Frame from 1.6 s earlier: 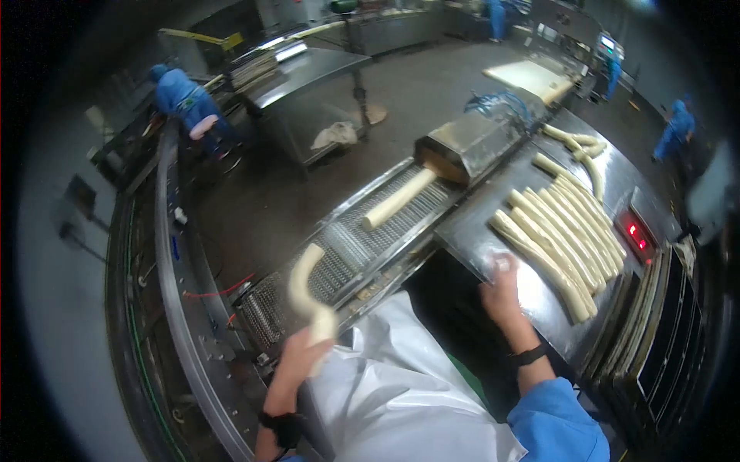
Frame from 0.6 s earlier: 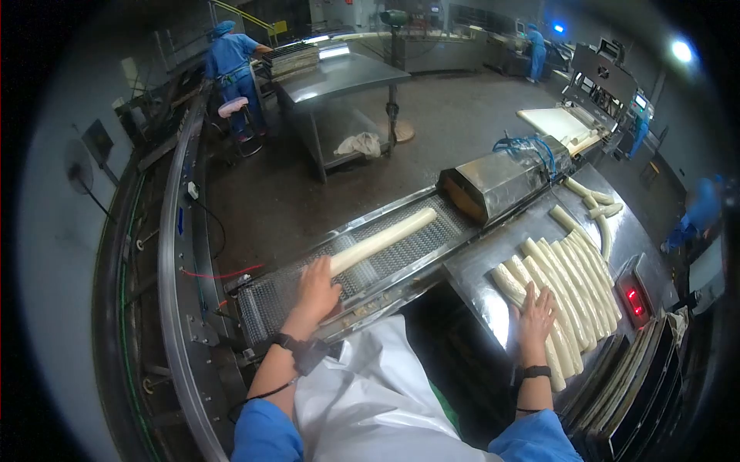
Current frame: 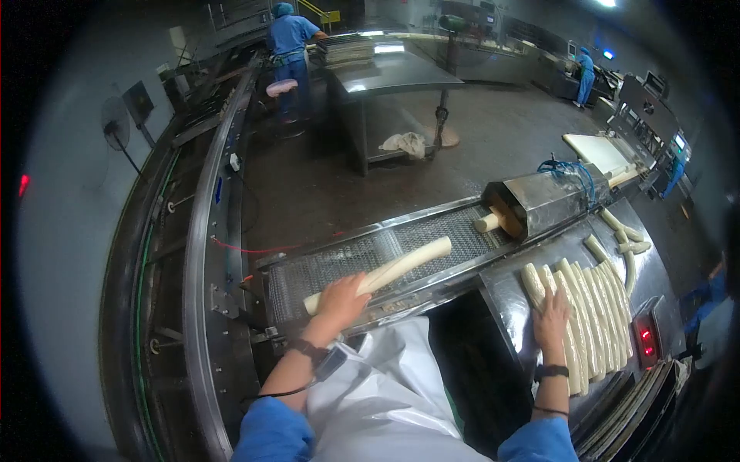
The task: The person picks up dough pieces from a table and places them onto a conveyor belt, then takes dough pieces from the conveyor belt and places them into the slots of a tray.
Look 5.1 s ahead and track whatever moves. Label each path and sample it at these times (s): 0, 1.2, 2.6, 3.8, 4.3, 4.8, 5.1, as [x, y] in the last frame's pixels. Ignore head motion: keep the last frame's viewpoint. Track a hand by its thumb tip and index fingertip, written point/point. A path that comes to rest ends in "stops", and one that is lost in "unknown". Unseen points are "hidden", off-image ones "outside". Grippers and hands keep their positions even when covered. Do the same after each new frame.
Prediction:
pale dough log: [382, 275] [423, 329] [601, 389] stops
pale dough log: [488, 223] [488, 223] [371, 264] [508, 264] [557, 239] stops
pale dough log: hidden hidden [490, 228] [490, 228] [490, 228] [388, 250] [370, 278]
left hand: [367, 297]/[362, 274] [427, 388]/[430, 356] [351, 300]/[347, 277] [414, 372]/[425, 338] [375, 324]/[375, 302] [347, 288]/[340, 264] [362, 299]/[356, 274]
right hand: [538, 311]/[550, 289] [439, 315]/[416, 317] [580, 366]/[594, 353] [531, 249]/[545, 227] [516, 297]/[532, 272] [543, 358]/[577, 331] [540, 359]/[570, 329]

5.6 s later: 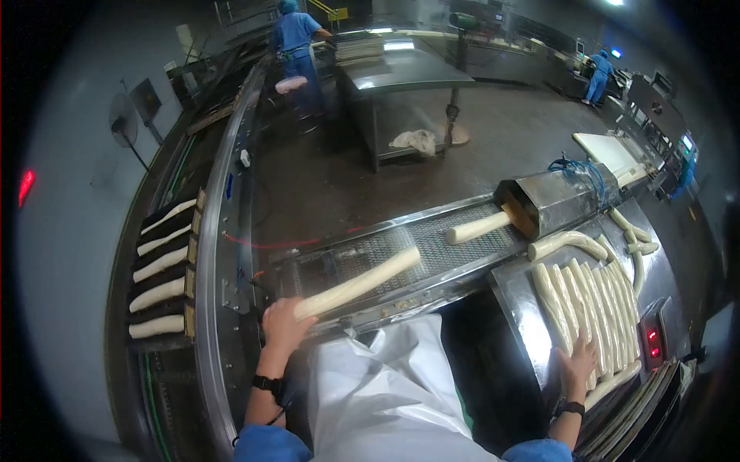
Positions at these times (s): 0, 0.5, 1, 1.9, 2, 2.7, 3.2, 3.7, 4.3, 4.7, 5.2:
pale dough log: [350, 288] [381, 319] [538, 313] stops
pale dough log: [479, 228] [479, 228] [479, 228] [393, 270] [383, 274] [331, 289] [436, 301] [578, 268] stops
pale dough log: hidden hidden hidden [480, 225] [480, 225] [480, 225] [480, 225] [480, 225] [395, 253] [367, 277] [327, 298]
left hand: [314, 319]/[302, 302] [385, 367]/[385, 344] [473, 319]/[477, 283] [368, 299]/[363, 279] [350, 307]/[344, 287] [323, 339]/[314, 326] [420, 381]/[421, 346] [385, 334]/[386, 314] [330, 281]/[323, 257] [349, 307]/[345, 287] [298, 327]/[286, 313]
right hand: [556, 354]/[586, 328] [487, 348]/[500, 315] [549, 339]/[568, 326] [552, 368]/[579, 349] [550, 372]/[578, 348] [534, 347]/[548, 332] [446, 311]/[432, 293] [560, 292]/[582, 273] [543, 365]/[574, 335] [543, 366]/[574, 334] [540, 360]/[572, 335]

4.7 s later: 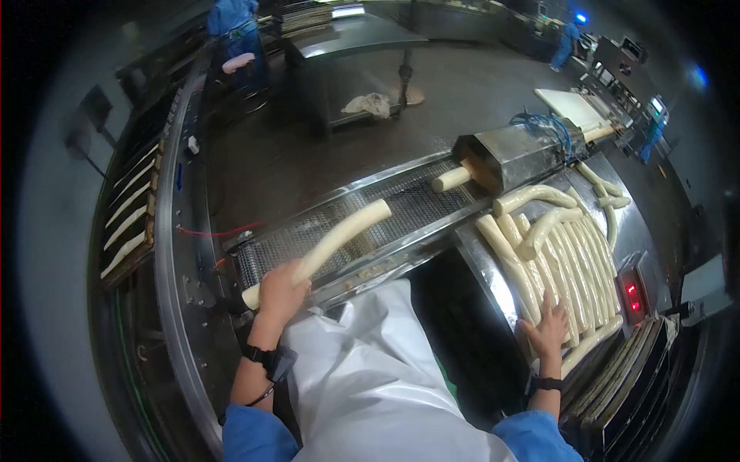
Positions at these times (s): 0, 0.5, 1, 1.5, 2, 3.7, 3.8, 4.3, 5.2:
pale dough log: [527, 261] [527, 261] [527, 261] [527, 261] [527, 261] [519, 268] [509, 274] [62, 350] [153, 443]
pale dough log: [512, 267] [512, 267] [512, 267] [512, 267] [512, 267] [504, 275] [492, 282] [86, 256] [121, 358]
pale dough log: [320, 251] [278, 282] [248, 306] [184, 234] [80, 242] [99, 339] [103, 341] [116, 369] [140, 422]
pale dough log: hidden hidden hidden hidden [402, 198] [402, 198] [402, 198] [402, 198] [290, 243]
left hand: [308, 285]/[302, 263] [261, 314]/[246, 301] [289, 339]/[283, 317] [201, 235]/[224, 208] [195, 188]/[189, 168] [115, 274]/[112, 275] [117, 289]/[118, 294] [141, 330]/[136, 332] [157, 405]/[146, 408]
right hand: [521, 326]/[550, 291] [517, 320]/[549, 292] [524, 323]/[550, 288] [523, 316]/[552, 287] [526, 318]/[551, 289] [505, 326]/[520, 311] [493, 313]/[501, 299] [149, 115]/[174, 122] [244, 275]/[248, 260]

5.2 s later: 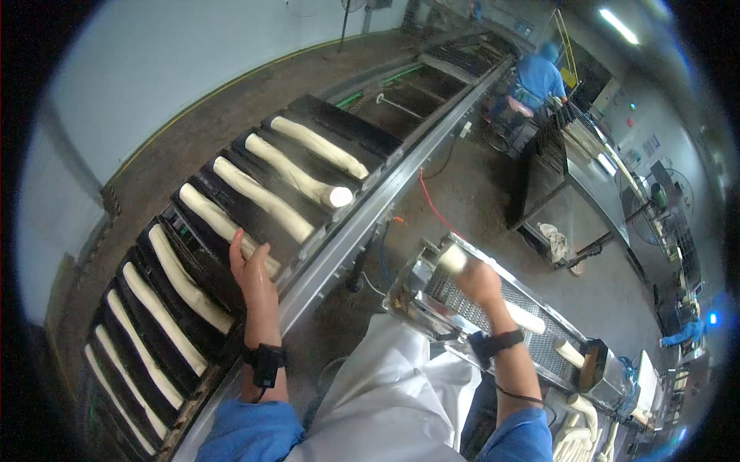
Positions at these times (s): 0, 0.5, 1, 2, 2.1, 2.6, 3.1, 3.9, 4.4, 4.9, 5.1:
pale dough log: [295, 174] [263, 199] [224, 219] [176, 299] [176, 299] [176, 299] [176, 299] hidden hidden hidden hidden
pale dough log: [225, 228] [134, 362] [134, 362] [134, 362] [134, 362] hidden hidden hidden hidden hidden hidden
pale dough log: [491, 291] [370, 124] [296, 165] [258, 220] [260, 231] [472, 331] [472, 331] [472, 331] hidden hidden hidden
pale dough log: [570, 353] [565, 346] [559, 339] [552, 436] [552, 445] stops
pale dough log: hidden hidden hidden [612, 341] [612, 341] [612, 341] [612, 341] [612, 341] [556, 315] [543, 448] [543, 450]
left hand: [267, 245]/[244, 226] [311, 224]/[302, 203] [265, 244]/[258, 219] [257, 235]/[242, 213] [240, 246]/[236, 221] [310, 262]/[315, 238] [375, 240]/[385, 226] [381, 233]/[387, 220] stops
right hand: [458, 274]/[469, 269] [512, 174]/[512, 125] [506, 318]/[516, 297] outside outside [541, 431]/[553, 424] [529, 441]/[553, 431] [525, 354]/[541, 337] [527, 320]/[538, 308] outside outside

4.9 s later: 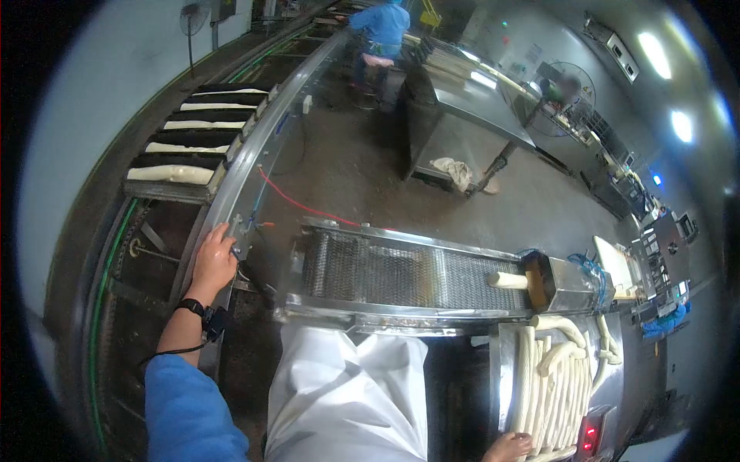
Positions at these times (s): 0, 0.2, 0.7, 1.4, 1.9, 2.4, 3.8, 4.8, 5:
pale dough log: [509, 281] [509, 281] [509, 281] [509, 281] [509, 281] [434, 284] [425, 328] [577, 389] [577, 389]
pale dough log: hidden hidden hidden hidden [536, 295] [536, 295] [536, 295] [427, 272] [404, 276]
left hand: [228, 254]/[232, 240] [228, 255]/[232, 242] [228, 255]/[232, 243] [227, 255]/[231, 244] [246, 250]/[246, 237] [352, 278]/[344, 262] [440, 374]/[438, 358] [361, 281]/[363, 254] [362, 293]/[363, 268]
right hand: [514, 431]/[521, 432] [515, 412]/[534, 407] [522, 380]/[546, 376] [522, 379]/[546, 377] [522, 383]/[546, 378] [521, 383]/[547, 378] [473, 355]/[446, 347] [516, 396]/[538, 387] [513, 392]/[537, 382]

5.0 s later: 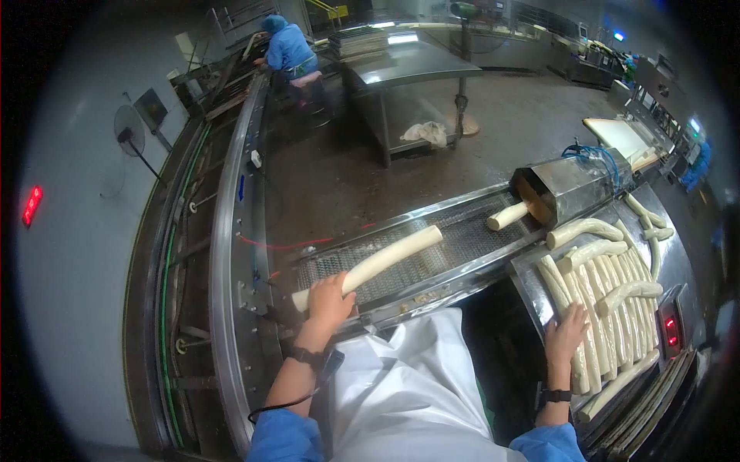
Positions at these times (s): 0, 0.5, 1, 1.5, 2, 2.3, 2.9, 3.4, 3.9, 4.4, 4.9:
pale dough log: [370, 266] [342, 282] [297, 289] [536, 302] [615, 279] [609, 282] [609, 282] [609, 282] [617, 279] [613, 283] [609, 291]
creased pale dough log: [508, 216] [508, 216] [508, 216] [508, 216] [431, 244] [403, 251] [443, 311] [677, 187] [644, 231] stops
pale dough log: hidden hidden hidden hidden [555, 224] [555, 224] [555, 224] [555, 224] [555, 224] [408, 249] [380, 273]
left hand: [352, 295]/[343, 274] [303, 319]/[297, 311] [284, 307]/[287, 302] [460, 375]/[472, 332] [369, 292]/[364, 262] [364, 290]/[357, 268] [427, 338]/[430, 318] [394, 325]/[397, 308] [382, 327]/[383, 313] [362, 288]/[357, 267] [372, 298]/[365, 276]
right hand: [556, 324]/[578, 303] [486, 340]/[489, 319] [452, 354]/[450, 337] [521, 299]/[521, 272] [581, 294]/[604, 282] [555, 316]/[563, 296] [439, 309]/[431, 306] [669, 208]/[687, 204] [583, 294]/[609, 283] [600, 302]/[610, 299] [595, 310]/[607, 309]

